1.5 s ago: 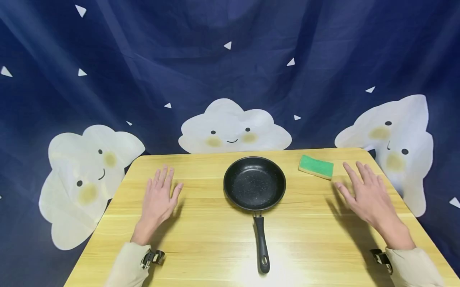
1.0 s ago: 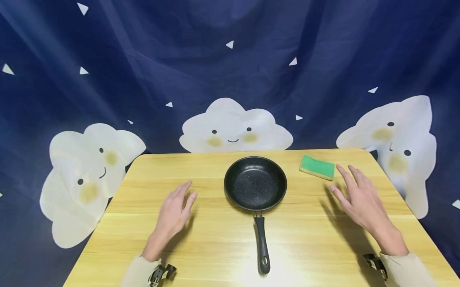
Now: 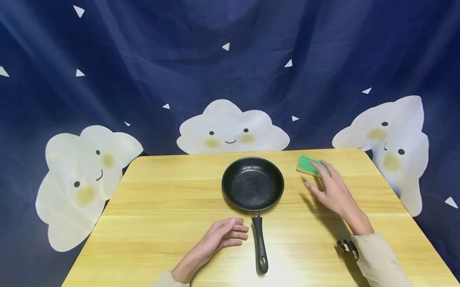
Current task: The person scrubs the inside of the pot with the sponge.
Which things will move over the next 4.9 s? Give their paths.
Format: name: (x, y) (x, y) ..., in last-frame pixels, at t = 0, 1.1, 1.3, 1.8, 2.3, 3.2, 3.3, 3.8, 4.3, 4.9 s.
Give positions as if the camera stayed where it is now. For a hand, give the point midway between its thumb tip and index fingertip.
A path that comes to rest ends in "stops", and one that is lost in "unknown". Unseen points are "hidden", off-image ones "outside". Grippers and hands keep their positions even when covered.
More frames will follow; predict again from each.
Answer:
green and yellow sponge: (313, 167) (312, 167) (312, 167) (311, 166) (309, 165) (311, 166) (311, 166) (305, 166) (296, 167) (276, 176)
left hand: (238, 222) (263, 234) stops
right hand: (308, 173) (306, 164) (305, 165) (306, 165) (304, 164) (306, 164) (306, 164) (301, 164) (292, 167) (273, 176)

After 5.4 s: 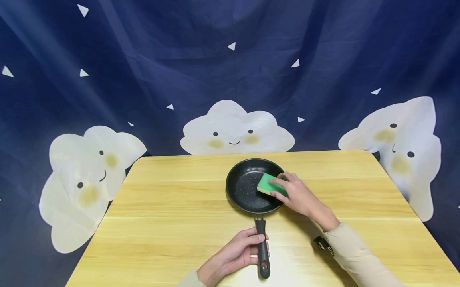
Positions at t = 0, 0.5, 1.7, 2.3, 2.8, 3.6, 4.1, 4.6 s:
green and yellow sponge: (273, 187) (270, 192) (266, 197) (262, 201) (257, 202) (253, 202) (251, 202) (247, 201)
right hand: (269, 188) (266, 195) (265, 198) (261, 202) (256, 203) (251, 203) (248, 202) (244, 201)

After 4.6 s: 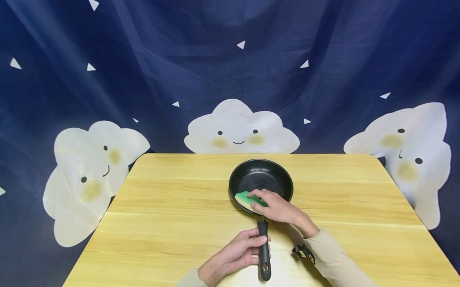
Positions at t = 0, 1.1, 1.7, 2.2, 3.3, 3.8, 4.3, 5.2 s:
green and yellow sponge: (251, 202) (245, 197) (243, 192) (243, 188) (249, 178) (254, 175) (259, 174) (265, 175)
right hand: (248, 202) (241, 196) (238, 191) (238, 185) (245, 178) (253, 177) (257, 175) (264, 177)

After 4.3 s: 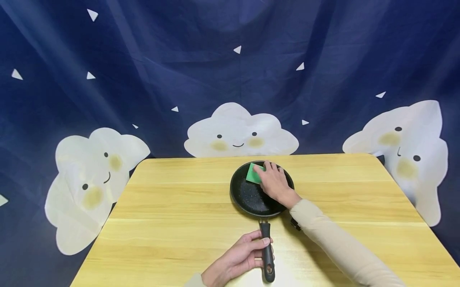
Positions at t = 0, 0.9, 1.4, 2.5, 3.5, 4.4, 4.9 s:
green and yellow sponge: (259, 175) (265, 177) (269, 178) (272, 187) (266, 198) (257, 202) (253, 202)
right hand: (257, 176) (264, 179) (269, 181) (271, 191) (264, 200) (254, 205) (250, 204)

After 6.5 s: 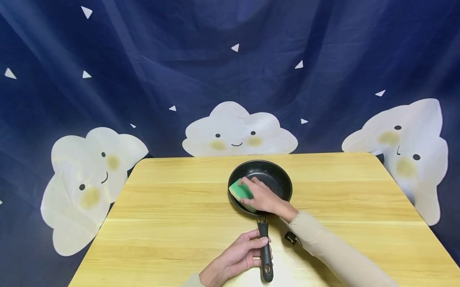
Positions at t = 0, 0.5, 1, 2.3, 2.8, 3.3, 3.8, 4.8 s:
green and yellow sponge: (243, 194) (242, 191) (242, 188) (245, 179) (250, 177) (255, 177) (260, 179) (264, 187)
right hand: (238, 193) (237, 189) (237, 185) (242, 180) (248, 181) (251, 181) (256, 182) (262, 190)

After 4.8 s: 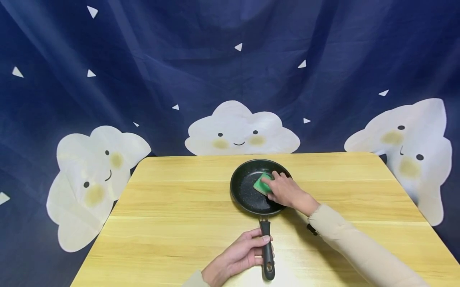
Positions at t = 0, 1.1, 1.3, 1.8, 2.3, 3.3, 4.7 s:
green and yellow sponge: (266, 186) (262, 194) (261, 196) (257, 198) (252, 199) (246, 197) (243, 182)
right hand: (264, 189) (259, 197) (258, 198) (253, 199) (248, 200) (240, 194) (237, 179)

